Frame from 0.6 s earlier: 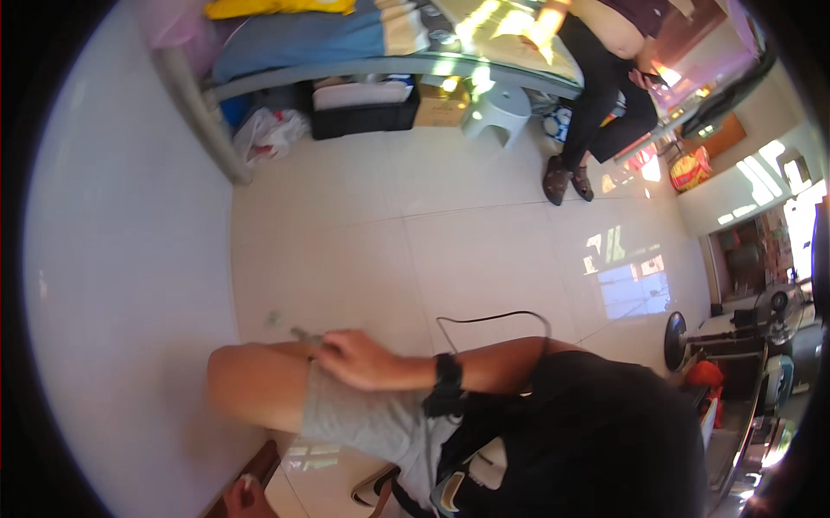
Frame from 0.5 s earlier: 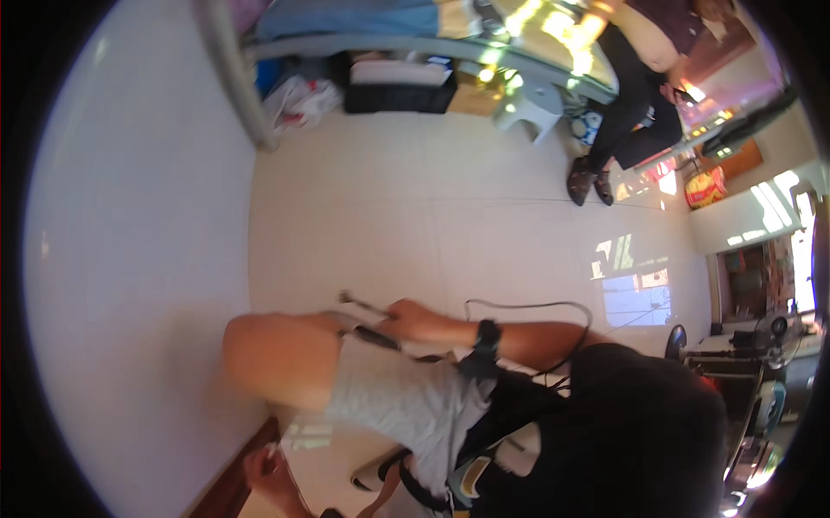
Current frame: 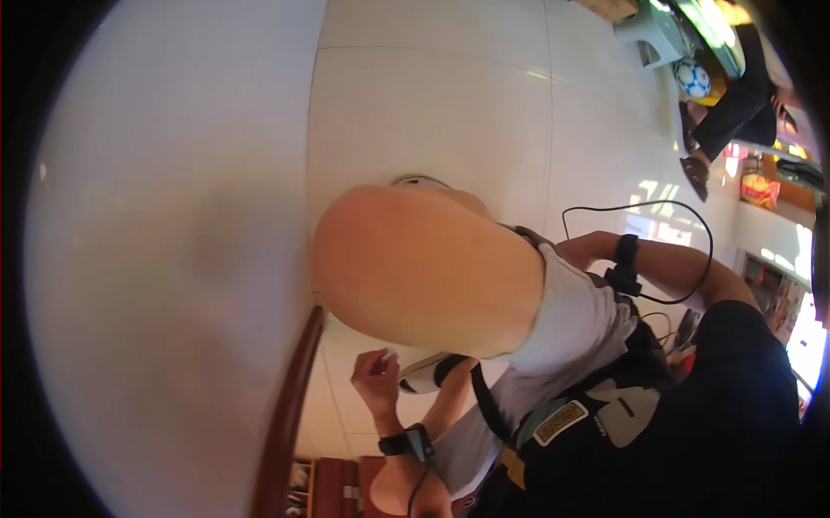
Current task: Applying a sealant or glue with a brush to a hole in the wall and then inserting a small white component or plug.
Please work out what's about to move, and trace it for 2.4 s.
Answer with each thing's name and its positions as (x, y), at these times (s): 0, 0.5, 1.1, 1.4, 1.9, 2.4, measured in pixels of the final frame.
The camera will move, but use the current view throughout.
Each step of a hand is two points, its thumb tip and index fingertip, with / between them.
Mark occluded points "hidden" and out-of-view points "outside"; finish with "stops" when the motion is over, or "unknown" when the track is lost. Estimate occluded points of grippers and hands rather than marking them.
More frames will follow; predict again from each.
small metal hammer: (510, 237) (521, 272) (510, 278) (529, 271) (525, 410) hidden
small white plug: (388, 356) (380, 370) (370, 387) (350, 433) (435, 507) hidden
left hand: (395, 357)/(388, 351) (396, 331)/(382, 321) (376, 389)/(369, 382) (359, 434)/(349, 424) outside/(429, 492) unknown
right hand: (562, 276)/(558, 278) (542, 292)/(548, 277) (525, 290)/(521, 288) (531, 304)/(531, 303) (521, 495)/(533, 464) unknown

